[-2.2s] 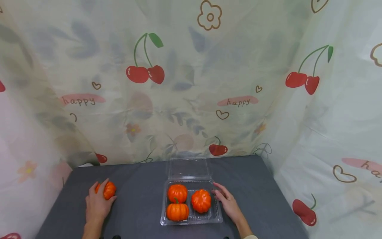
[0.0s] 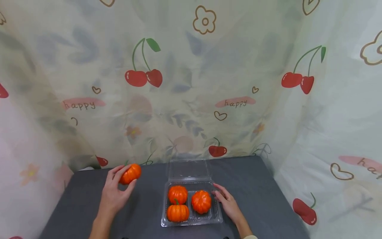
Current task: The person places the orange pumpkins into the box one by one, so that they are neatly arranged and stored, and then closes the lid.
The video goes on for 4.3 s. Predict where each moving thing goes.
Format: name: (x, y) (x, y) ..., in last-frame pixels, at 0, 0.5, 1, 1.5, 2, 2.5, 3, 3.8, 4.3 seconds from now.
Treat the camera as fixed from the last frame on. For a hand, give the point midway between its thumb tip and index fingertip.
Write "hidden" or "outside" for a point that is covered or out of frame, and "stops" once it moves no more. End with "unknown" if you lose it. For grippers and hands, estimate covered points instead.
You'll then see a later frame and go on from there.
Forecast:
small orange pumpkin: (130, 174) (145, 172) (159, 173) (178, 177) (189, 186) (196, 197) (199, 205) (201, 209) (201, 209)
left hand: (136, 171) (147, 169) (160, 170) (177, 176) (187, 185) (193, 195) (197, 202) (199, 206) (200, 205)

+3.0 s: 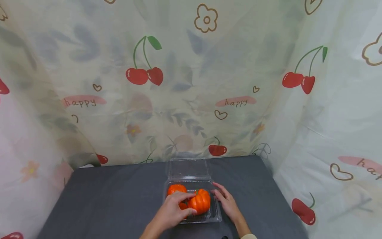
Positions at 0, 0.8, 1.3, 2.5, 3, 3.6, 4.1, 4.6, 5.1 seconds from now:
small orange pumpkin: (199, 203) (200, 208) (200, 208) (199, 211) stops
left hand: (197, 200) (199, 205) (199, 204) (200, 204) (182, 180) (170, 168) (167, 170) stops

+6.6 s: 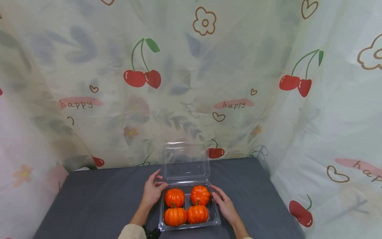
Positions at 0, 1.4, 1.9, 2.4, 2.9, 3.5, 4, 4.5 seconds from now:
clear plastic box with hinged lid: (189, 204) (189, 204) (189, 204) (189, 204) (190, 204) (188, 202) (187, 197) (186, 196)
left hand: (165, 175) (166, 181) (166, 180) (165, 183) (164, 183) (164, 181) (161, 189) (160, 199)

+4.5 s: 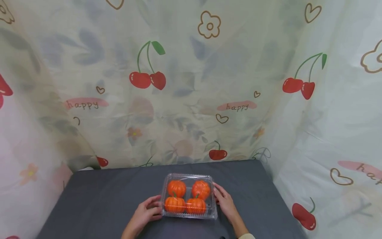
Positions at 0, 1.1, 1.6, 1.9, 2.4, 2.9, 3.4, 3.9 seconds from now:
clear plastic box with hinged lid: (189, 197) (184, 193) (184, 192) (182, 190) (182, 184) stops
left hand: (163, 199) (163, 209) (162, 206) (161, 204) (161, 198) stops
right hand: (213, 183) (209, 180) (208, 199) (205, 201) (205, 197) stops

